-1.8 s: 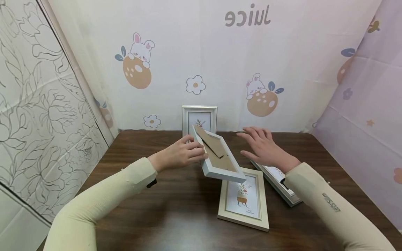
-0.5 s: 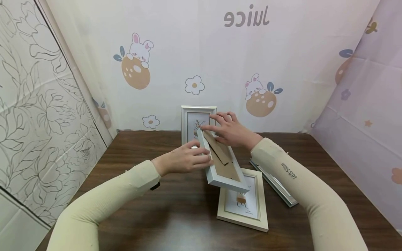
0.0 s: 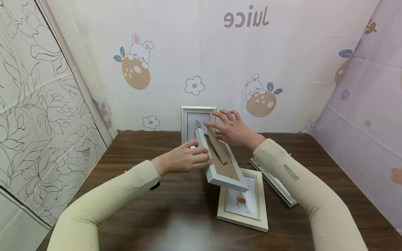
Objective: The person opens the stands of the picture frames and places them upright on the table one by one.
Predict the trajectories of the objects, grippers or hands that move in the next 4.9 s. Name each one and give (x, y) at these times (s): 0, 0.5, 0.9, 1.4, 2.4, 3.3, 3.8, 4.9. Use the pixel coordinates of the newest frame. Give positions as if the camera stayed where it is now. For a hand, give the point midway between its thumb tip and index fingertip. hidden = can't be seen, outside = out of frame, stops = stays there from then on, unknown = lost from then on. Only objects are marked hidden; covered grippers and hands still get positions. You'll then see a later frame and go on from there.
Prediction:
light blue picture frame: (221, 160) (221, 160) (219, 160) (220, 161) (221, 162) (218, 158) (216, 157) (217, 142)
left hand: (215, 162) (215, 161) (213, 161) (215, 162) (216, 161) (212, 157) (211, 158) (205, 138)
right hand: (217, 131) (225, 129) (230, 128) (229, 130) (226, 130) (244, 131) (258, 136) (262, 141)

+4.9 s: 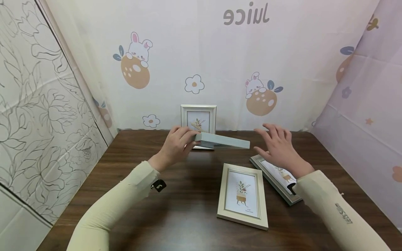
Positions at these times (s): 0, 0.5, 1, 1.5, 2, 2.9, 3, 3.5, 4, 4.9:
light blue picture frame: (217, 142) (218, 137) (216, 139) (213, 142) (202, 143) (196, 144) stops
left hand: (205, 137) (202, 132) (203, 133) (200, 133) (190, 132) (186, 134) (186, 134) (186, 134) (184, 130) (196, 145)
right hand: (262, 140) (255, 142) (246, 141) (241, 140) (228, 141) (221, 139) (221, 139) (221, 138) (224, 138) (240, 167)

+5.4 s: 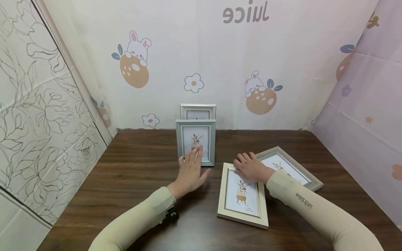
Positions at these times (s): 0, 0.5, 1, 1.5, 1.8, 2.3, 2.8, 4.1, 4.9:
cream picture frame: (242, 194) (243, 193) (245, 186) (248, 179) (247, 179) (248, 175) (247, 163) (250, 138) (247, 119)
left hand: (211, 158) (214, 158) (208, 149) (204, 144) (204, 143) (204, 142) (203, 137) (203, 133) (201, 126)
right hand: (243, 170) (243, 169) (242, 160) (243, 152) (244, 151) (247, 148) (248, 140) (255, 136) (260, 132)

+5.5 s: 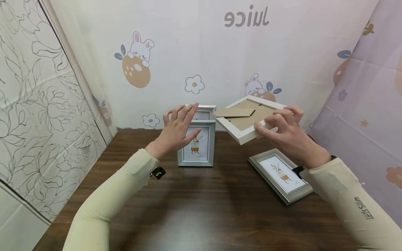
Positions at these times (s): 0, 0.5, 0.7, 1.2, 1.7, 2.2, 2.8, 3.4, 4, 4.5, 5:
cream picture frame: (251, 117) (246, 118) (244, 120) (238, 126) (236, 129) (238, 128) (234, 131) (235, 132) (237, 128) (244, 122) (248, 118)
left hand: (205, 118) (213, 111) (218, 112) (222, 119) (222, 123) (222, 119) (221, 113) (222, 113) (222, 109) (221, 111) (220, 115)
right hand: (265, 134) (261, 134) (259, 134) (253, 140) (251, 145) (256, 142) (255, 143) (255, 142) (258, 138) (264, 121) (268, 109)

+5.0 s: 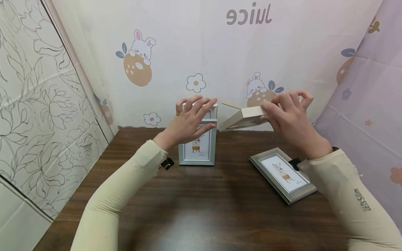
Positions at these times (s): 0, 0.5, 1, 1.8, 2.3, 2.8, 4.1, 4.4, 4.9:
cream picture frame: (249, 117) (254, 128) (254, 139) (249, 150) (241, 155) (227, 162) (208, 166) stops
left hand: (221, 114) (222, 121) (225, 134) (235, 140) (230, 143) (215, 151) (196, 157) (196, 157) (200, 155)
right hand: (270, 108) (268, 109) (263, 117) (254, 125) (243, 132) (228, 139) (207, 143) (207, 143) (213, 137)

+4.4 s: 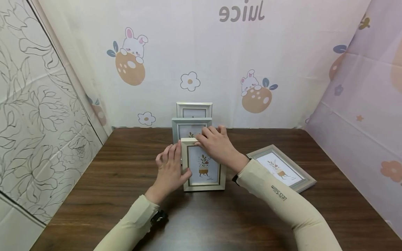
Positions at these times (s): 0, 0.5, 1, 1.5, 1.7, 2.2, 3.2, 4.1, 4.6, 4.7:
taupe gray picture frame: (280, 171) (280, 171) (280, 171) (280, 171) (280, 171) (280, 171) (278, 169) (284, 159) stops
left hand: (191, 156) (195, 154) (208, 156) (227, 164) (232, 168) (243, 180) (256, 191) (255, 169) (254, 163) (254, 161)
right hand: (202, 142) (208, 136) (240, 129) (259, 136) (264, 138) (280, 145) (289, 155) (285, 140) stops

